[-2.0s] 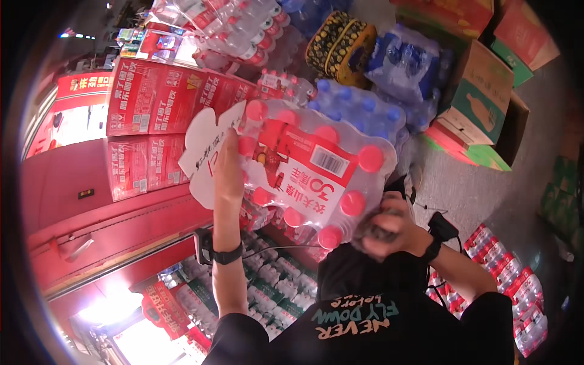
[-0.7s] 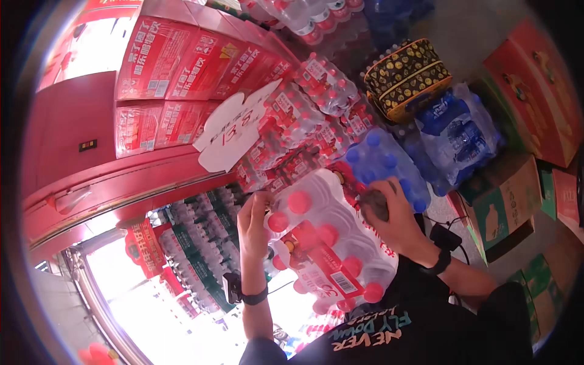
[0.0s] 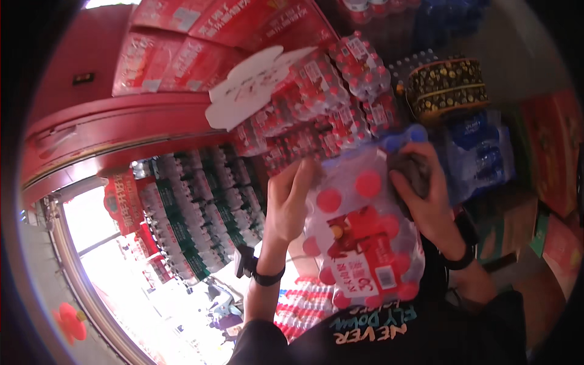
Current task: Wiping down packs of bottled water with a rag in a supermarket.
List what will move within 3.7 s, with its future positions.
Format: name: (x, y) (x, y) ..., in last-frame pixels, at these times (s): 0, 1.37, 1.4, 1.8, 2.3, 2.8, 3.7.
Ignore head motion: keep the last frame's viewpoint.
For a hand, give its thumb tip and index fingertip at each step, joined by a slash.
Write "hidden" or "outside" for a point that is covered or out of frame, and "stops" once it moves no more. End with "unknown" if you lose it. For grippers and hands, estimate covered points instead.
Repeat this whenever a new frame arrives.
shrink-wrapped pack of red-capped water bottles: (363, 233) (362, 242) (356, 245) (374, 229) (367, 234) (343, 247) (373, 228)
gray rag: (411, 173) (326, 220) (317, 224) (336, 294) (412, 267) (330, 203) (435, 290)
left hand: (305, 163)/(317, 174) (343, 165)/(356, 164) (335, 170)/(349, 164) (324, 162)/(336, 156) (316, 164)/(333, 160) (321, 165)/(336, 167) (314, 158)/(333, 156)
right hand: (389, 179)/(399, 155) (328, 221)/(309, 207) (321, 226)/(302, 214) (328, 295)/(318, 293) (393, 258)/(404, 259) (338, 214)/(308, 192) (426, 286)/(441, 283)

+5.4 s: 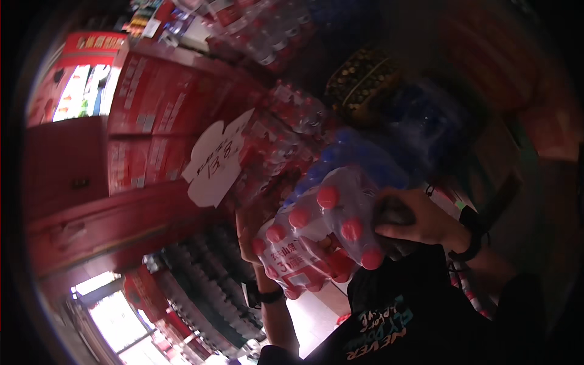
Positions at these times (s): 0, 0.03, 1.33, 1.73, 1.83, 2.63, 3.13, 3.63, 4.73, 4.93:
shrink-wrapped pack of red-capped water bottles: (318, 235) (318, 234) (315, 238) (318, 239) (317, 235) (323, 220) (322, 228) (312, 251) (320, 231) (322, 233)
gray rag: (392, 222) (396, 225) (368, 177) (388, 214) (394, 205) (487, 167) hidden hidden hidden hidden
left hand: (267, 239)/(265, 218) (268, 237)/(265, 215) (245, 255)/(258, 241) (247, 256)/(262, 241) (246, 254)/(259, 240) (262, 247)/(256, 236) (285, 290)/(275, 267) (302, 261)/(283, 240) (277, 264)/(284, 251) (263, 256)/(277, 241)
right hand: (382, 226)/(376, 200) (381, 235)/(376, 206) (351, 201)/(345, 174) (373, 234)/(370, 218) (383, 218)/(382, 202) (471, 181)/(487, 152) (374, 262)/(354, 233) (324, 284)/(300, 270) (385, 205)/(378, 208) (367, 216)/(367, 218)

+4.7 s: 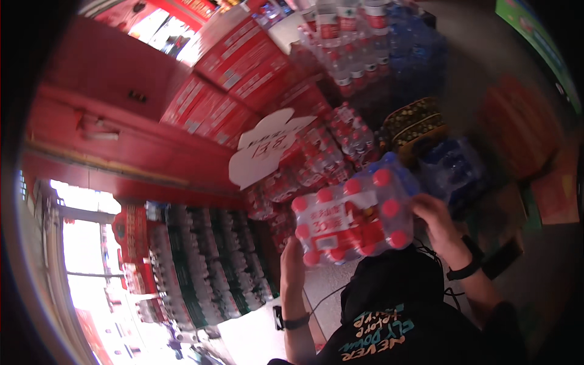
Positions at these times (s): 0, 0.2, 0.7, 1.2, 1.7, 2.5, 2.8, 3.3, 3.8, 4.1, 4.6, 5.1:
shrink-wrapped pack of red-capped water bottles: (351, 217) (351, 220) (370, 229) (425, 344) outside outside outside outside outside outside hidden hidden
left hand: (297, 240)/(306, 234) (287, 229)/(304, 221) (328, 203)/(340, 194) (440, 346)/(443, 339) outside outside outside outside outside (517, 358)/(518, 349) unknown
right hand: (414, 202)/(407, 206) (399, 205)/(396, 211) (429, 258)/(421, 261) outside outside outside outside outside outside outside unknown

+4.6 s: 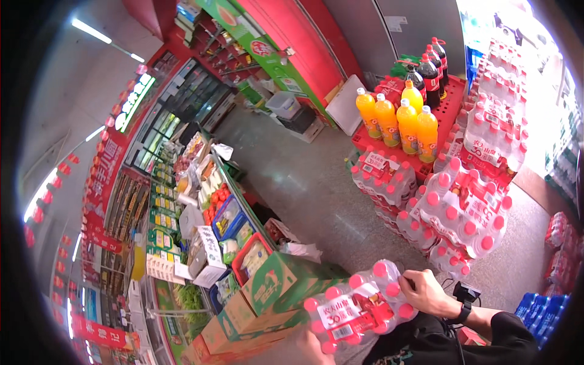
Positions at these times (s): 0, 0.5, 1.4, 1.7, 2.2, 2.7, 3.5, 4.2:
shrink-wrapped pack of red-capped water bottles: (360, 310) (353, 195) (379, 154) (377, 152) (374, 144) stops
left hand: (307, 327)/(318, 326) (308, 180)/(315, 186) (351, 128)/(352, 138) (349, 125)/(353, 135) (343, 121)/(348, 133) (333, 148)/(341, 150) (341, 170)/(354, 175) (343, 167)/(347, 166)
right hand: (400, 283)/(406, 288) (398, 197)/(399, 205) (411, 159)/(407, 163) (411, 159)/(406, 163) (403, 171)/(407, 174) (389, 207)/(394, 209) (441, 310)/(446, 304) (464, 296)/(466, 290)

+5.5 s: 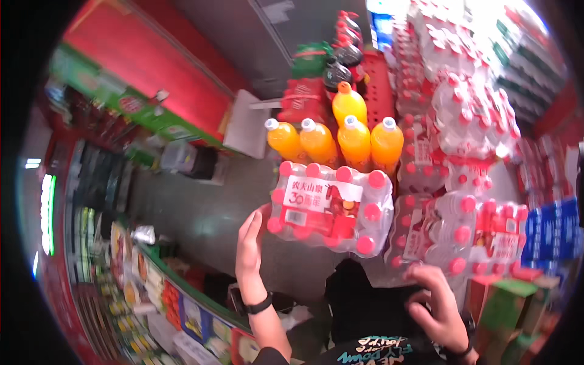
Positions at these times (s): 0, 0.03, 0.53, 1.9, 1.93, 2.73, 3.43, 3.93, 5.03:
shrink-wrapped pack of red-capped water bottles: (328, 208) (328, 208) (332, 212) (312, 282) (314, 282) (326, 273) (336, 235) (357, 235) (358, 228)
left hand: (256, 213)/(267, 205) (261, 210)/(273, 203) (277, 193)/(288, 203) (256, 314)/(245, 293) (256, 311)/(246, 292) (242, 270)/(263, 267) (283, 167)/(298, 186) (352, 146)/(344, 169) (364, 158)/(351, 167)
right hand: (410, 314)/(412, 281) (405, 301)/(414, 266) (389, 228)/(389, 229) (324, 289)/(345, 280) (327, 291)/(348, 280) (364, 291)/(382, 289) (365, 295)/(375, 293) (338, 307)/(346, 302) (341, 299)/(345, 292)

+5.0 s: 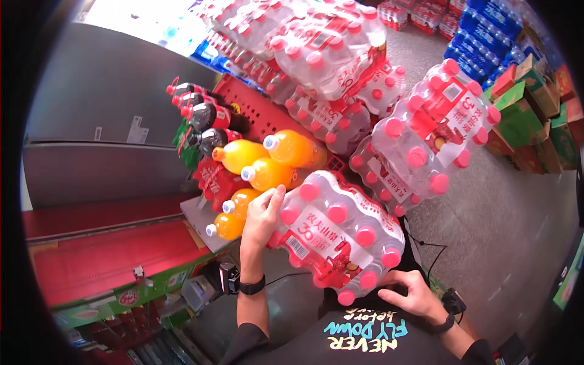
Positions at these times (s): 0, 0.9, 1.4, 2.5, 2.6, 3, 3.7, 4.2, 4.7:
shrink-wrapped pack of red-capped water bottles: (334, 237) (339, 240) (339, 242) (339, 240) (339, 240) (340, 241) (337, 238) (327, 222) (333, 218)
left hand: (280, 188)/(281, 202) (347, 290)/(367, 268) (372, 283)/(361, 265) (290, 182)/(301, 190) (296, 181)/(304, 192) (280, 184)/(287, 198) (265, 236)/(280, 235) (265, 246)/(279, 242) (271, 248)/(284, 243)
right hand: (380, 294)/(379, 284) (401, 286)/(397, 270) (394, 248)/(387, 214) (412, 248)/(393, 250) (411, 255)/(394, 255) (393, 280)/(386, 270) (389, 243)/(395, 232) (366, 206)/(380, 194) (366, 208)/(383, 171)

